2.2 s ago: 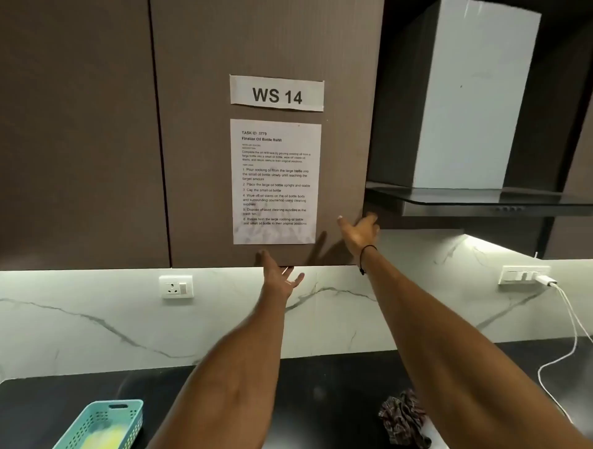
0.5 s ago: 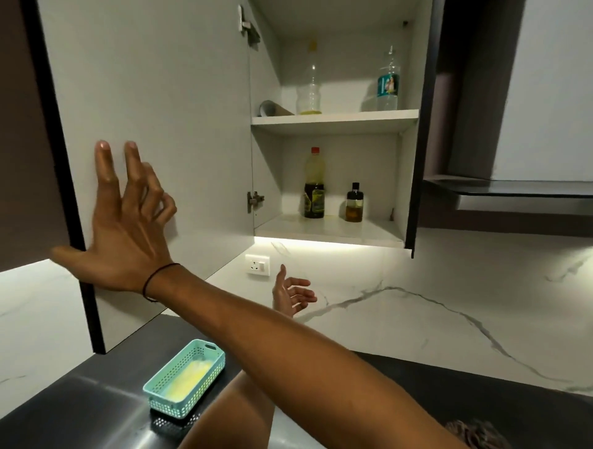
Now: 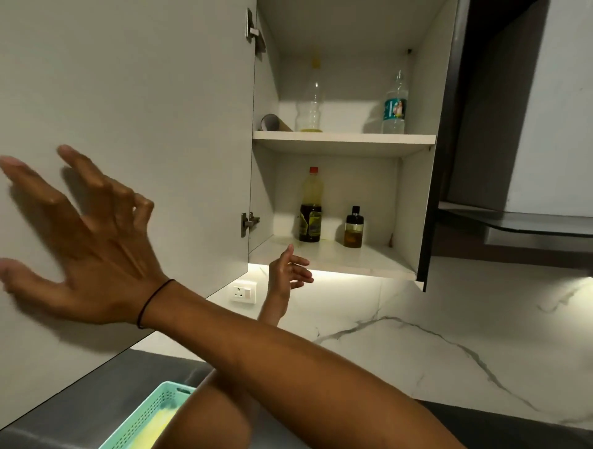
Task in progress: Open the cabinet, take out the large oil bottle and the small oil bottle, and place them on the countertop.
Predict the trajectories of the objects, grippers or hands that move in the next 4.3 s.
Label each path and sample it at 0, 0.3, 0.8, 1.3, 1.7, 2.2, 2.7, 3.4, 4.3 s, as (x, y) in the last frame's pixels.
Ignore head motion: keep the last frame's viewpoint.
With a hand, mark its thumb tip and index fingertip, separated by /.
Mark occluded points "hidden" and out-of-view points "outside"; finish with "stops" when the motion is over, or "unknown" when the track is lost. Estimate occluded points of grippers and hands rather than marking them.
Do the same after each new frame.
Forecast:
large plastic oil bottle: (311, 209) (311, 209) (311, 209) (310, 206) (309, 210) (311, 220) (300, 319) (289, 433) (289, 422)
red bottle cap: (313, 170) (313, 170) (313, 170) (312, 170) (311, 170) (313, 169) (301, 276) (293, 404) (291, 391)
left hand: (292, 247)/(309, 268) (300, 232)/(308, 242) (308, 223)/(293, 212) (313, 232)/(303, 221) (315, 237)/(304, 224) (319, 255)/(305, 231) (311, 358)/(296, 330) outside/(282, 432) (312, 307)/(306, 304)

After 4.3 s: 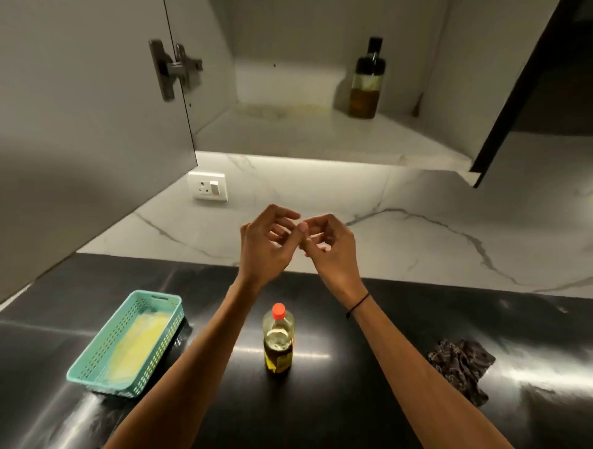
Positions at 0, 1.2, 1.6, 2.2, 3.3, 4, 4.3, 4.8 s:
small glass oil bottle: (365, 95) (362, 105) (362, 106) (365, 110) (342, 341) (336, 361) (335, 360) (334, 366)
black bottle cap: (372, 59) (370, 67) (369, 68) (377, 51) (345, 324) (339, 347) stops
left hand: (305, 221)/(296, 215) (371, 92)/(352, 84) (371, 98)/(357, 96) (376, 92)/(362, 77) (348, 351)/(341, 323) (337, 368)/(333, 344) (338, 371)/(329, 339) (347, 335)/(339, 308)
right hand: (297, 228)/(304, 226) (366, 100)/(384, 80) (365, 111)/(370, 95) (368, 112)/(382, 81) (342, 351)/(349, 325) (338, 368)/(341, 346) (341, 371)/(343, 343) (352, 339)/(359, 316)

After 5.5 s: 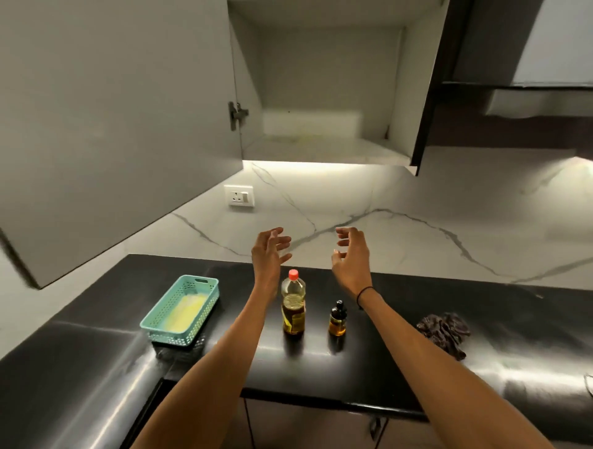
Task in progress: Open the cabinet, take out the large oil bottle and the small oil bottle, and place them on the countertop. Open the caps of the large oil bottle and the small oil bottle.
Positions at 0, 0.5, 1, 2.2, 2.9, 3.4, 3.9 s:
brown cabinet door with paper signs: (116, 116) (116, 116) outside (331, 16) (321, 32) (310, 127) (310, 127)
left hand: (275, 232)/(281, 231) (84, 253)/(161, 222) (129, 265)/(189, 248) (346, 171)/(321, 131) (342, 167)/(323, 122) (315, 201)/(302, 181) (227, 260)/(222, 257)
right hand: (335, 251)/(338, 231) (263, 196)/(272, 170) (111, 154)/(135, 125) (429, 134)/(443, 136) (421, 130)/(434, 137) (383, 187)/(401, 203) (268, 239)/(275, 232)

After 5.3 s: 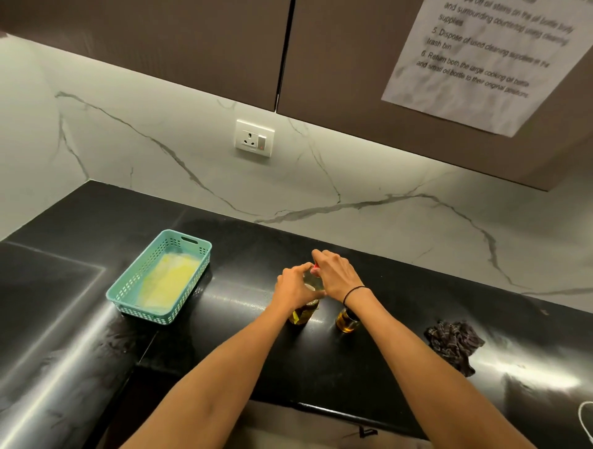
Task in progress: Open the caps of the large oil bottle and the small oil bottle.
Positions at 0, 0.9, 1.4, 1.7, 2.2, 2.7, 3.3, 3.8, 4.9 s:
small glass oil bottle: (347, 322) (347, 322) (347, 322) (347, 322) (347, 322) (347, 321) (343, 319) (346, 322) (337, 346)
red bottle cap: (315, 269) (313, 270) (331, 279) (314, 274) stops
black bottle cap: (351, 311) (351, 311) (351, 311) (351, 311) (351, 311) (358, 307) (355, 307) (356, 311) (367, 308)
left hand: (326, 291)/(314, 267) (330, 292)/(312, 268) (326, 296)/(315, 266) (325, 308)/(301, 261) (353, 359)/(335, 322) (358, 321)/(349, 304) (357, 327)/(349, 314) (355, 334)/(356, 320) (342, 361)/(352, 340)
right hand: (315, 272)/(316, 263) (319, 273)/(312, 261) (343, 279)/(337, 275) (349, 276)/(349, 261) (360, 321)/(366, 297) (347, 312)/(353, 298) (351, 315)/(348, 304) (360, 321)/(349, 312) (364, 317)/(358, 304)

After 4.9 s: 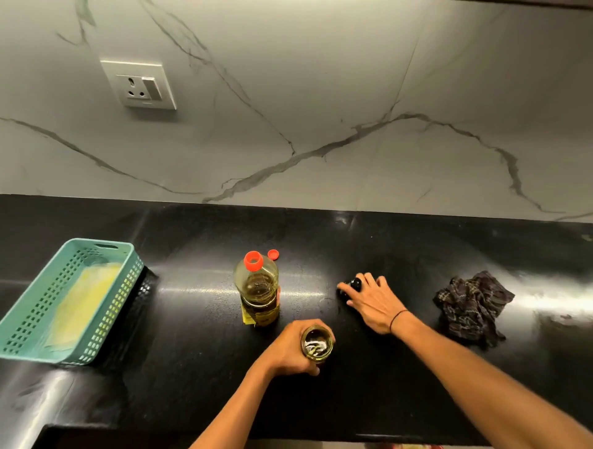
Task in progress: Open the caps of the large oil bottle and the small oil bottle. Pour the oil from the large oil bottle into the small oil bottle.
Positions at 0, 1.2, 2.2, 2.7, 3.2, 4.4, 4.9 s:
large plastic oil bottle: (258, 291) (259, 287) (311, 272) (343, 257) (352, 249) (370, 239) (371, 240)
small glass oil bottle: (316, 345) (187, 323) (207, 277) (227, 271) (235, 270) (246, 265) (247, 265)
black bottle cap: (353, 285) (337, 290) stops
left hand: (319, 371)/(331, 338) (207, 354)/(202, 314) (228, 313)/(218, 268) (247, 306)/(239, 259) (253, 302)/(245, 255) (262, 296)/(253, 252) (264, 296)/(255, 253)
right hand: (349, 298)/(341, 281) (228, 295)/(262, 266) (256, 290)/(281, 245) (276, 272)/(300, 236) (298, 270)/(309, 237) (317, 268)/(330, 230) (319, 276)/(334, 233)

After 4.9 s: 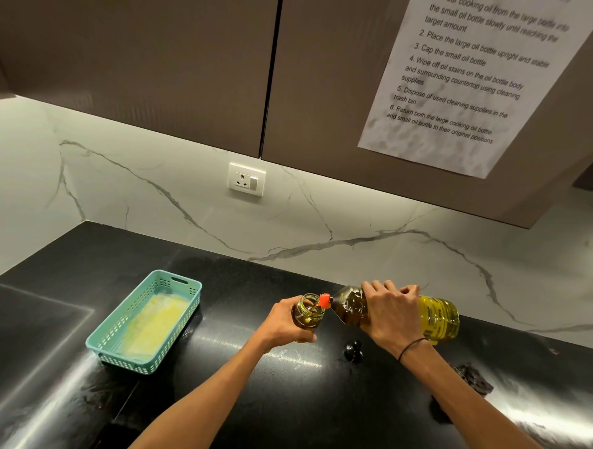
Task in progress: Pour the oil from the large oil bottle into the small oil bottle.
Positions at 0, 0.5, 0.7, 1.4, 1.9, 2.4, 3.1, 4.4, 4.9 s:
large plastic oil bottle: (392, 311) (393, 313) (394, 313) (395, 313) (396, 314) (396, 316) (397, 317) (391, 334) (387, 344)
right hand: (358, 328)/(372, 301) (360, 329)/(372, 302) (361, 329)/(373, 302) (362, 331)/(373, 304) (362, 333)/(374, 305) (359, 328)/(372, 301) (363, 333)/(375, 306) (352, 333)/(371, 305) (351, 343)/(372, 315)

